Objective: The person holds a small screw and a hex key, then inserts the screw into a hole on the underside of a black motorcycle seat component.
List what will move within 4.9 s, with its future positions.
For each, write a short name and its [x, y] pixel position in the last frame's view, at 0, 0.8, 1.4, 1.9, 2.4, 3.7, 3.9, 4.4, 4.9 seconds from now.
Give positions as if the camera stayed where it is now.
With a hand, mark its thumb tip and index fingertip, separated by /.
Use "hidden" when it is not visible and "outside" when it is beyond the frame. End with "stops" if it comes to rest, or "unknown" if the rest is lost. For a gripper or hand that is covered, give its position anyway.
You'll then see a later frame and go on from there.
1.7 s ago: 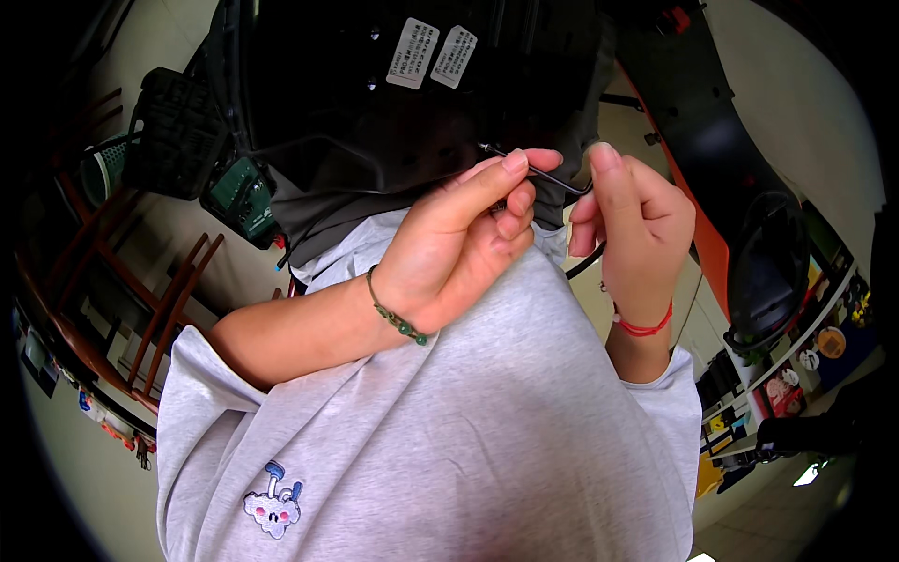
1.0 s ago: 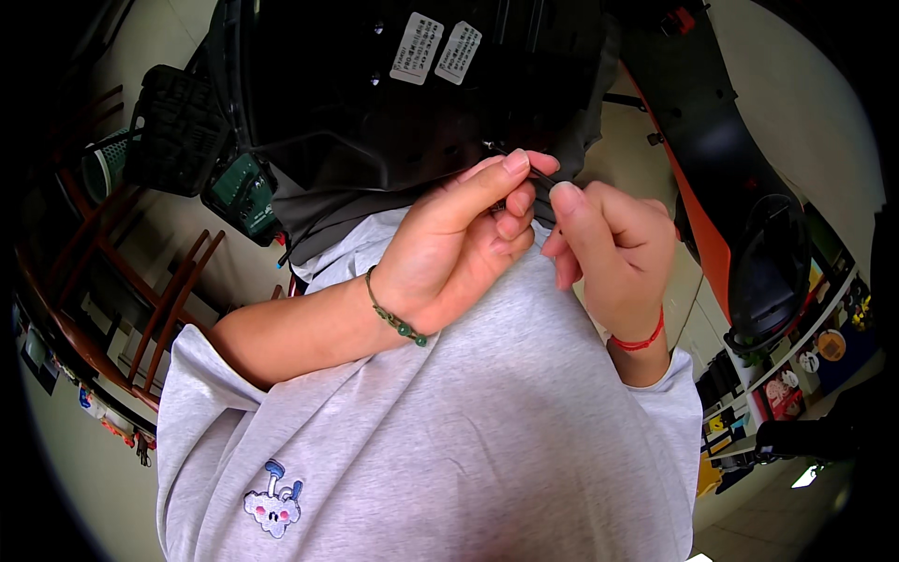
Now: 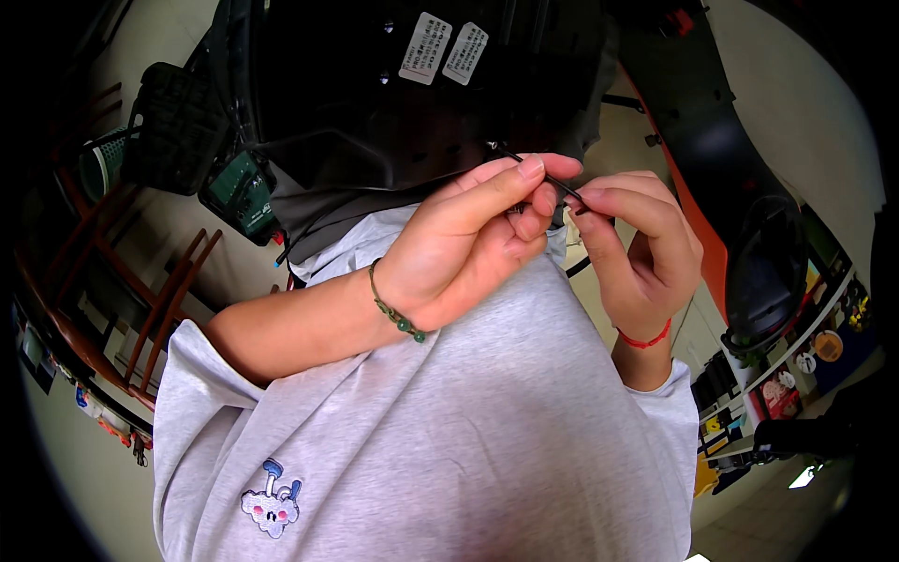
black L-shaped hex key: [556, 183] [552, 171] [548, 169] [546, 182] [551, 175] [548, 171] stops
left hand: [521, 157]/[567, 166] [510, 150]/[565, 154] [507, 149]/[564, 156] [506, 147]/[550, 170] [506, 144]/[553, 165] [510, 148]/[556, 160] [505, 145]/[558, 152] [514, 151]/[572, 150] [510, 153]/[563, 148]
right hand: [572, 212]/[594, 197] [577, 205]/[588, 182] [567, 210]/[586, 180] [565, 186]/[578, 176] [572, 187]/[593, 172] [568, 182]/[585, 176] [574, 189]/[582, 172] [571, 210]/[569, 178] [562, 199]/[579, 172]

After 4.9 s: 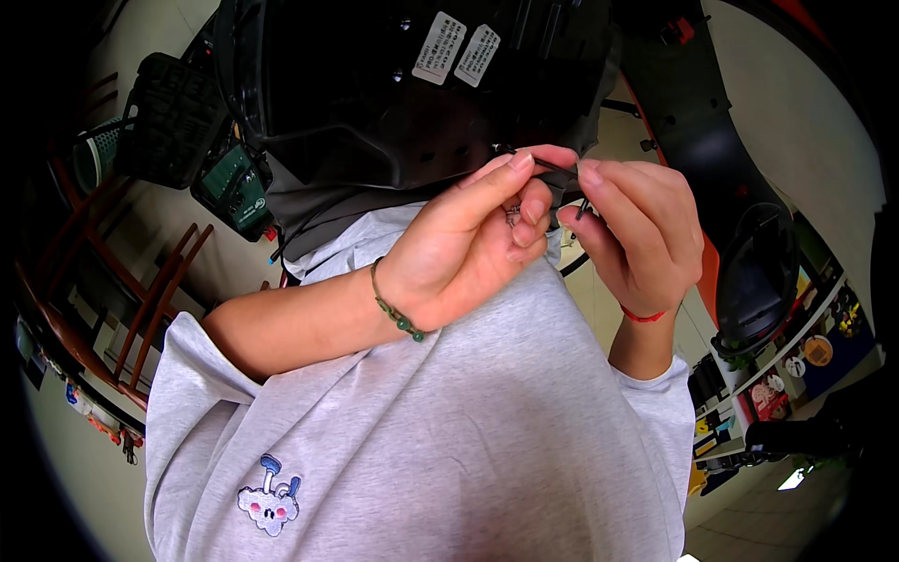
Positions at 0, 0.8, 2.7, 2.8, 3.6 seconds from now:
black L-shaped hex key: [556, 169] [556, 173] [535, 177] stops
left hand: [515, 155]/[568, 153] [514, 152]/[561, 165] [508, 143]/[546, 175] [507, 142]/[540, 180] [507, 140]/[554, 169]
right hand: [566, 203]/[585, 177] [576, 189]/[604, 175] [558, 182]/[566, 212] [566, 177]/[560, 215] [573, 232]/[575, 194]

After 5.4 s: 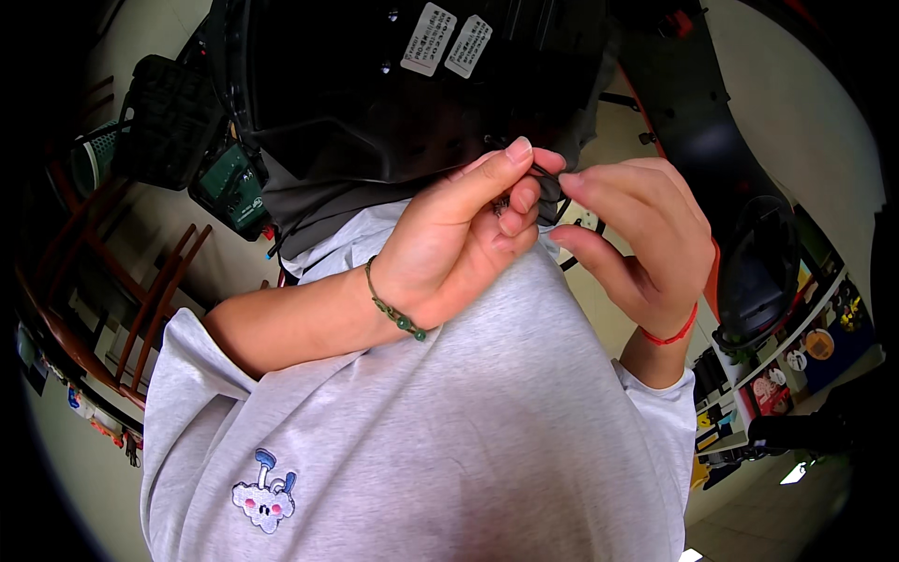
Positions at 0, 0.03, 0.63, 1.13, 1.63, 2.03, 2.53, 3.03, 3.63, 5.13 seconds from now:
black L-shaped hex key: [542, 171] [542, 172] [543, 178] [545, 175] [548, 173] [552, 166] [543, 181] [539, 167] [548, 169] [668, 231]
small silver screw: [500, 205] [500, 206] [502, 207] [504, 204] [506, 205] [505, 204] [510, 207] [509, 208] [508, 206] [519, 219]
left hand: [512, 140]/[555, 166] [513, 140]/[554, 167] [509, 140]/[555, 163] [507, 137]/[545, 165] [509, 138]/[556, 159] [514, 139]/[560, 162] [511, 143]/[562, 168] [506, 138]/[570, 149] [509, 137]/[567, 155] [497, 127]/[575, 157]
right hand: [556, 225]/[574, 186] [557, 227]/[575, 187] [564, 189]/[578, 195] [563, 196]/[583, 165] [577, 182]/[601, 167] [564, 201]/[589, 202] [548, 229]/[569, 197] [560, 206]/[570, 176] [581, 171]/[579, 185] [686, 197]/[671, 174]

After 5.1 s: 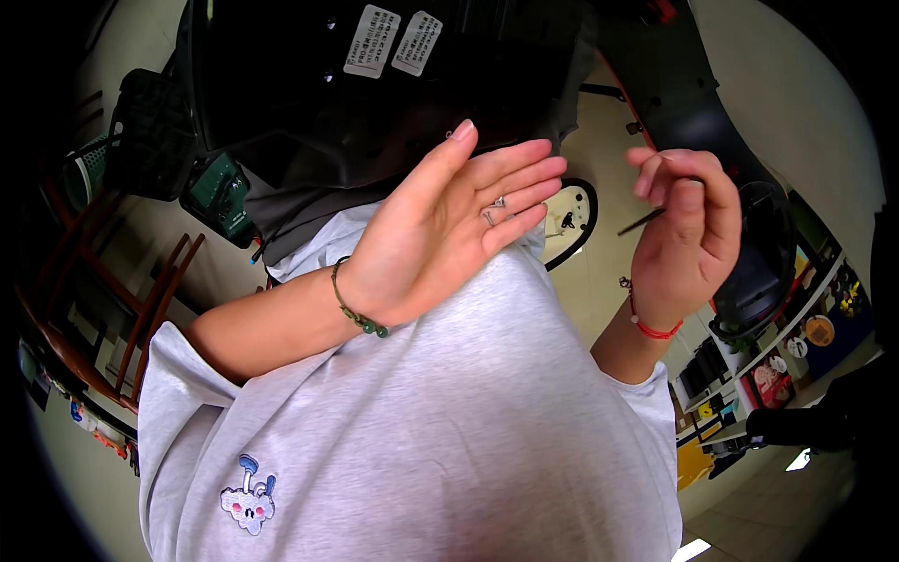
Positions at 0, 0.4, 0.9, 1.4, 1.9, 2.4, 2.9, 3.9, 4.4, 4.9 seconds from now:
black L-shaped hex key: [643, 221] [540, 206] [557, 211] [574, 215] [571, 213] [570, 203] [569, 190] [523, 195] [510, 167] [506, 158]
small silver screw: [499, 202] [493, 197] [512, 200] [532, 203] [532, 213] [534, 205] [517, 186] [493, 162] [481, 150] [473, 140]
small silver screw: [487, 216] [482, 211] hidden hidden hidden hidden hidden [476, 206] [459, 207] hidden
left hand: [458, 123]/[546, 149] [456, 126]/[538, 145] [484, 147]/[548, 164] [511, 183]/[530, 216] [515, 187]/[533, 210] [513, 190]/[525, 204] [500, 166]/[515, 181] [484, 162]/[503, 168] [463, 157]/[503, 150] [450, 164]/[500, 141]
right hand: [662, 183]/[643, 160] [516, 225]/[512, 202] [493, 232]/[500, 217] [541, 212]/[550, 200] [534, 220]/[539, 204] [544, 211]/[543, 191] [605, 206]/[583, 182] [530, 213]/[541, 192] [522, 184]/[531, 166] [516, 174]/[524, 155]

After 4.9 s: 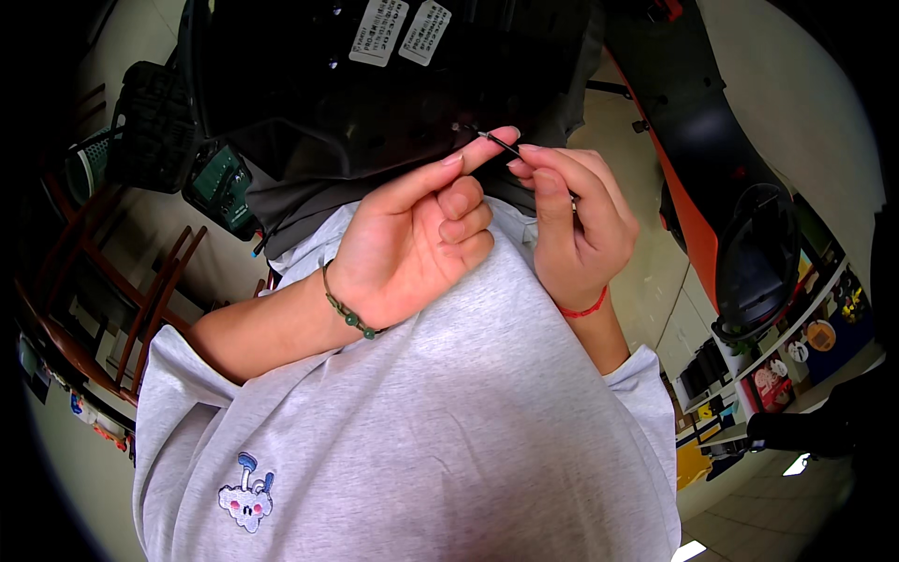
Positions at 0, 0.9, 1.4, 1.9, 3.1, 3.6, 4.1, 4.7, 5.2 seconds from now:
black L-shaped hex key: [514, 152] [516, 142] [539, 152] [538, 151] [536, 158] [535, 153] [540, 148] [537, 165] [543, 155]
left hand: [456, 157]/[508, 135] [474, 156]/[523, 144] [492, 134]/[542, 132] [490, 132]/[538, 138] [504, 130]/[552, 145] stops
right hand: [524, 168]/[533, 149] [526, 150]/[527, 134] [538, 163]/[558, 129] [562, 162]/[586, 132] [556, 183]/[569, 163] [560, 169]/[582, 174] [543, 197]/[573, 167] [557, 179]/[589, 157] [551, 190]/[579, 193]

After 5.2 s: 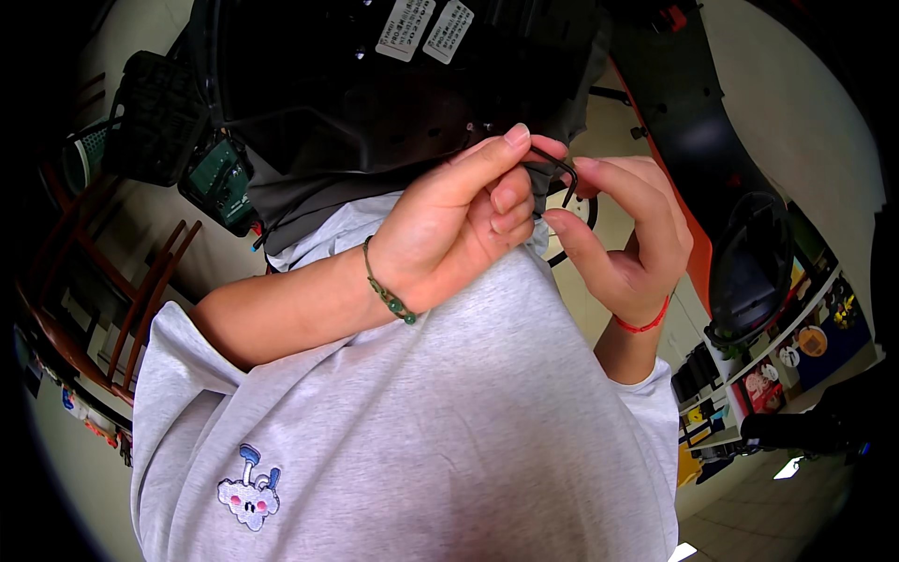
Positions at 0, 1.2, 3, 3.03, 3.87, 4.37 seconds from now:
black L-shaped hex key: [551, 159] hidden hidden hidden hidden [586, 127]
left hand: [511, 128]/[559, 154] [473, 129]/[500, 175] [357, 110]/[339, 160] [352, 111]/[335, 160] [381, 123]/[360, 158] [408, 96]/[422, 164]
right hand: [557, 193]/[584, 197] [533, 164]/[528, 160] [575, 120]/[573, 116] [578, 120]/[575, 115] [532, 99]/[532, 97] [588, 130]/[598, 128]

